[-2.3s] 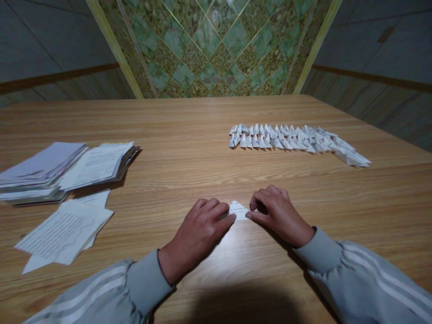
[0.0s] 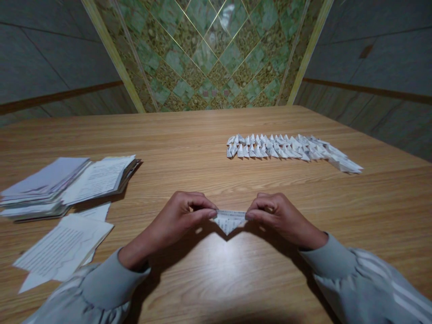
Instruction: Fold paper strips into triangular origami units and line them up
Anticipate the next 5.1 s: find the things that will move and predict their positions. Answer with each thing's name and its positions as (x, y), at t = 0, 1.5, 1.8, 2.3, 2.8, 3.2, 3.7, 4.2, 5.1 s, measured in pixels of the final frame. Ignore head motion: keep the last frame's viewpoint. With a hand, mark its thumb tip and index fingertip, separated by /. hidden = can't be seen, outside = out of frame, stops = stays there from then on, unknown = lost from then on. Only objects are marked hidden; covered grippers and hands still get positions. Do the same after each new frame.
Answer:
folded white printed paper: (229, 221) (228, 210) (229, 217) (229, 217) (231, 211) (229, 213) (227, 220) (227, 224) (232, 221)
left hand: (213, 212)/(216, 218) (235, 216)/(231, 214) (234, 212)/(229, 215) (232, 211)/(226, 213) (238, 222)/(229, 202) (232, 217)/(231, 201) (226, 220)/(226, 215) (231, 221)/(235, 221) (232, 215)/(232, 222)
right hand: (246, 212)/(252, 223) (228, 226)/(219, 204) (230, 220)/(220, 203) (232, 218)/(225, 199) (237, 219)/(230, 202) (238, 219)/(227, 209) (237, 220)/(230, 213) (235, 209)/(233, 215) (235, 210)/(237, 218)

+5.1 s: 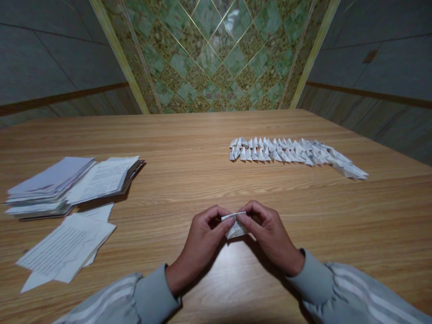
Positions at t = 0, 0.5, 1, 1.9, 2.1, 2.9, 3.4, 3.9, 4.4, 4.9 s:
folded white printed paper: (235, 225) (240, 228) (241, 227) (239, 231) (241, 222) (243, 219) (240, 213) (241, 210) (240, 214) (247, 224)
left hand: (235, 219)/(234, 226) (230, 216)/(235, 218) (232, 219)/(236, 222) (233, 219)/(231, 227) (239, 222)/(236, 219) (243, 226)/(234, 223) (238, 222)/(228, 219) (238, 220)/(235, 221) (227, 221)/(231, 224) (237, 234)/(235, 226)
right hand: (238, 214)/(239, 222) (238, 215)/(241, 222) (240, 216)/(243, 220) (237, 218)/(243, 226) (241, 209)/(248, 218) (243, 208)/(246, 214) (237, 219)/(239, 204) (238, 216)/(241, 204) (240, 222)/(239, 206) (237, 224)/(241, 227)

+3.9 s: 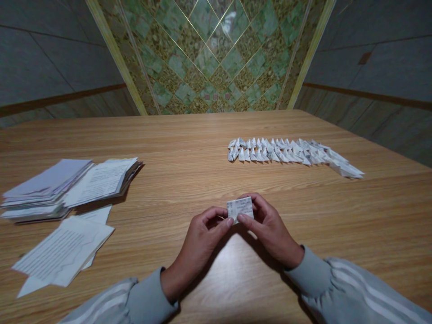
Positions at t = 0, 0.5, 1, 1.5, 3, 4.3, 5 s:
folded white printed paper: (240, 210) (239, 214) (247, 223) (246, 220) (240, 219) (238, 221) (238, 224)
left hand: (237, 220)/(235, 221) (226, 221)/(230, 224) (236, 233)/(234, 225) (234, 226)/(236, 224) (230, 223)/(228, 216) (233, 226)/(240, 217) (235, 224)/(241, 227)
right hand: (238, 216)/(240, 203) (240, 222)/(238, 206) (237, 223)/(240, 226) (240, 224)/(241, 224) (238, 219)/(239, 224) (232, 222)/(235, 224) (235, 219)/(236, 209)

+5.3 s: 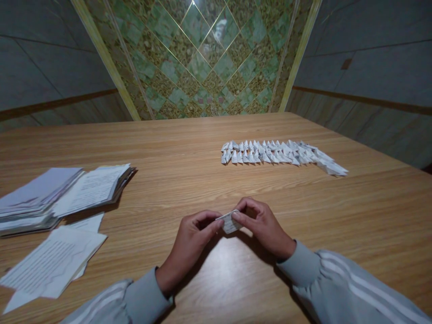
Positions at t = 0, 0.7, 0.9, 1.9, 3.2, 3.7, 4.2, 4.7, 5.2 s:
folded white printed paper: (230, 222) (228, 219) (228, 217) (216, 240) (215, 237) stops
left hand: (225, 221)/(226, 221) (224, 218)/(222, 218) (224, 218)/(223, 215) (210, 237)/(216, 240) (202, 233)/(200, 238) (202, 233)/(199, 236) (200, 233)/(199, 238) (202, 237)/(205, 237) (204, 243)/(209, 241)
right hand: (232, 214)/(236, 219) (231, 214)/(235, 218) (232, 214)/(238, 218) (226, 248)/(222, 240) (218, 225)/(224, 228) (219, 226)/(224, 228) (212, 257)/(207, 241) (215, 267)/(207, 242) (220, 257)/(217, 243)

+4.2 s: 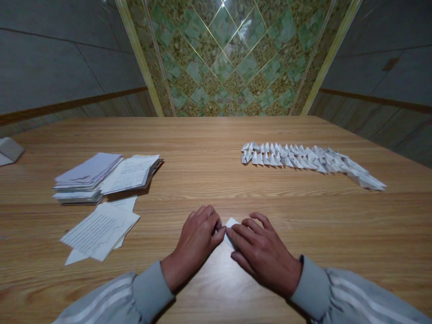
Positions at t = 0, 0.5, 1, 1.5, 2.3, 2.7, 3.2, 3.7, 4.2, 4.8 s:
folded white printed paper: (232, 233) (232, 233) (231, 232) (237, 233) (247, 228) (243, 228) (242, 226) (242, 225) (244, 225) (246, 227)
left hand: (219, 227)/(217, 231) (221, 231)/(224, 231) (224, 237)/(228, 236) (233, 224)/(241, 229) (245, 236)/(244, 231) (236, 238)/(234, 241) (235, 231)/(233, 236) (233, 231)/(231, 235) (242, 238)/(241, 236) (246, 230)/(244, 234)
right hand: (231, 251)/(227, 235) (234, 262)/(227, 236) (239, 253)/(235, 239) (244, 235)/(244, 237) (250, 226)/(253, 232) (247, 236)/(248, 237) (245, 227)/(249, 230) (245, 226)/(253, 226) (248, 223)/(251, 223) (246, 231)/(248, 231)

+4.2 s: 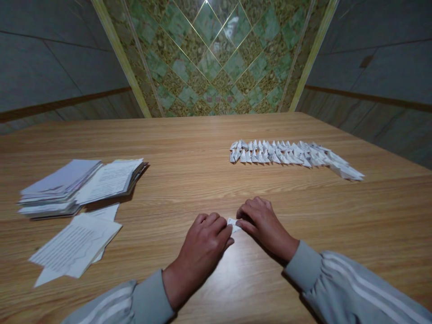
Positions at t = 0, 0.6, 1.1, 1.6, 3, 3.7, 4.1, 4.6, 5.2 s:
folded white printed paper: (233, 225) (233, 227) (232, 230) (230, 235) (235, 221) (234, 221) (236, 215) stops
left hand: (231, 238)/(230, 236) (233, 230)/(232, 234) (224, 225)/(226, 233) (226, 219)/(236, 222) (241, 225)/(242, 207) (233, 219)/(232, 212) (238, 220)/(229, 211) (237, 222)/(232, 216) (240, 219)/(237, 214)
right hand: (237, 223)/(240, 222) (232, 232)/(236, 230) (236, 231)/(235, 232) (240, 235)/(242, 236) (236, 219)/(236, 217) (243, 222)/(233, 220) (245, 218)/(236, 211) (241, 223)/(238, 219) (242, 223)/(236, 218)

